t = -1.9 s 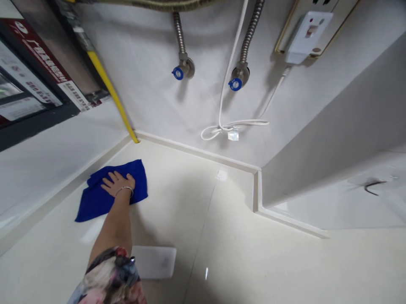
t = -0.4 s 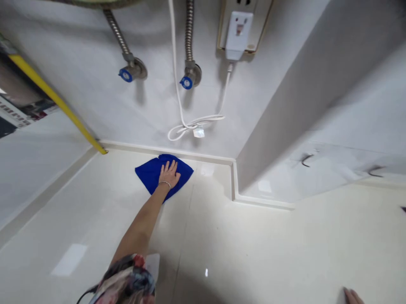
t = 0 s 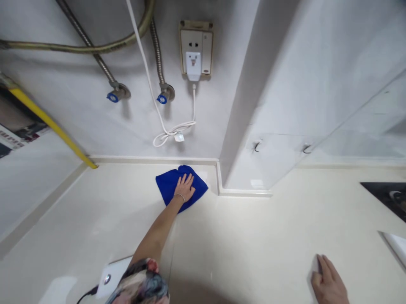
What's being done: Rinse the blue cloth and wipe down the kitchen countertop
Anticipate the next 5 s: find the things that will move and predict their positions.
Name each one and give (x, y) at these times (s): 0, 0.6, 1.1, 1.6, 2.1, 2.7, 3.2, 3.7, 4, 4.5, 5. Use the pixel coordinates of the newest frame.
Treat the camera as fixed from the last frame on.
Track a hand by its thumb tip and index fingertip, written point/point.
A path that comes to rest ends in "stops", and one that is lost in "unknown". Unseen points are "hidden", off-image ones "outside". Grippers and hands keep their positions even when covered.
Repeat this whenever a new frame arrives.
blue cloth: (181, 187) (199, 212) (218, 242) (247, 259) (245, 217) (229, 235) (248, 263) (263, 270) (265, 261) (268, 233) (265, 209)
left hand: (192, 188)/(194, 177) (212, 218)/(216, 204) (234, 261)/(241, 238) (266, 284)/(272, 258) (260, 222)/(259, 208) (249, 245)/(245, 223) (271, 287)/(268, 255) (290, 302)/(287, 266) (288, 278)/(287, 252) (286, 244)/(286, 227) (282, 216)/(280, 203)
right hand: (313, 275)/(307, 260) (312, 268)/(310, 252) (312, 266)/(315, 252) (315, 267)/(319, 253) (318, 268)/(319, 252) (318, 268)/(320, 251) (318, 268)/(320, 251) (318, 269)/(320, 251) stops

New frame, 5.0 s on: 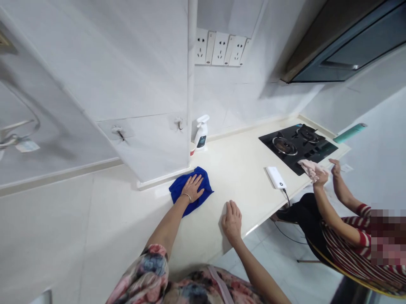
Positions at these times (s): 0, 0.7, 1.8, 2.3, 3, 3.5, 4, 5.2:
blue cloth: (190, 189) (179, 221) (225, 236) (259, 213) (235, 230) (201, 259) (187, 273) outside
left hand: (203, 189)/(203, 178) (196, 223)/(195, 207) (153, 237)/(148, 226) (157, 242)/(147, 233) (167, 245)/(149, 234) (154, 277)/(155, 256) outside outside
right hand: (228, 216)/(227, 203) (228, 216)/(228, 204) (223, 239)/(224, 234) (258, 213)/(259, 210) (235, 236)/(235, 221) (194, 285)/(191, 260) (180, 300)/(173, 281) outside

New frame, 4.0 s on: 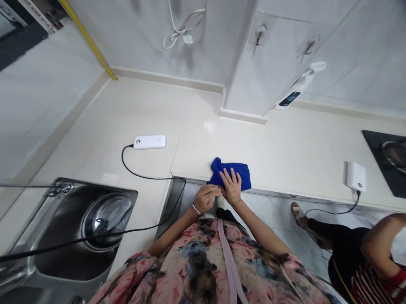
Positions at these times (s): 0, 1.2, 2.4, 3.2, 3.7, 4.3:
blue cloth: (229, 174) (195, 170) (277, 186) (215, 196) (197, 196) (141, 230)
left hand: (212, 195)/(221, 195) (190, 227)/(194, 222) (208, 217)/(209, 215) (220, 203)/(221, 191) (178, 286)/(178, 277) (112, 282)/(108, 277)
right hand: (218, 184)/(219, 172) (188, 184)/(182, 168) (275, 194)/(267, 186) (224, 198)/(216, 187) (198, 194)/(187, 182) (161, 229)/(145, 233)

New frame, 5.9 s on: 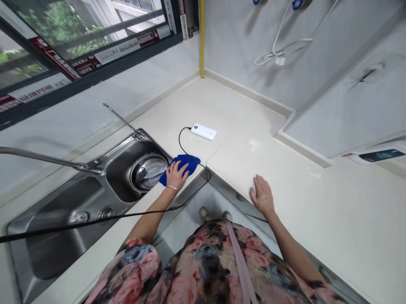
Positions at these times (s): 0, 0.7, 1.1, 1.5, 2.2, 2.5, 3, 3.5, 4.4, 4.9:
blue cloth: (180, 169) (158, 202) (140, 222) (166, 184) (171, 180) (151, 201) (113, 249) (64, 282) (152, 205) (154, 204)
left hand: (187, 171)/(187, 164) (164, 208)/(166, 200) (146, 227)/(149, 218) (172, 187)/(173, 180) (176, 183)/(178, 177) (158, 202)/(160, 195) (122, 245)/(120, 238) (74, 276)/(64, 282) (159, 209)/(161, 200) (159, 209)/(161, 200)

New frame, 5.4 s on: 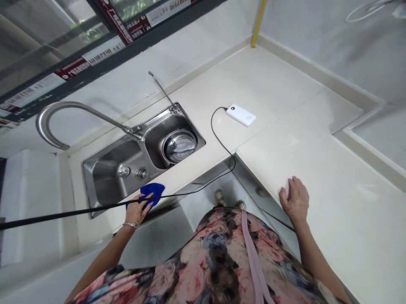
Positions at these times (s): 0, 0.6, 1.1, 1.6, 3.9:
blue cloth: (147, 197) (190, 159) (203, 144) (202, 135) (197, 105)
left hand: (150, 202)/(152, 194) (193, 164)/(195, 158) (203, 149)/(205, 143) (204, 139)/(203, 132) (143, 181)/(149, 180)

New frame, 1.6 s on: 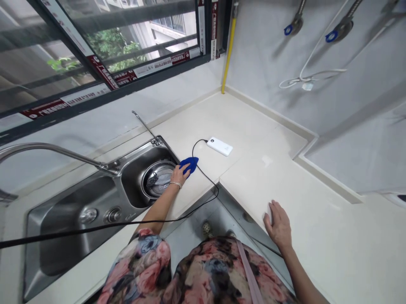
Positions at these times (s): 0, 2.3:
blue cloth: (187, 166) (181, 139)
left hand: (188, 170)/(188, 164) (118, 228)/(125, 225)

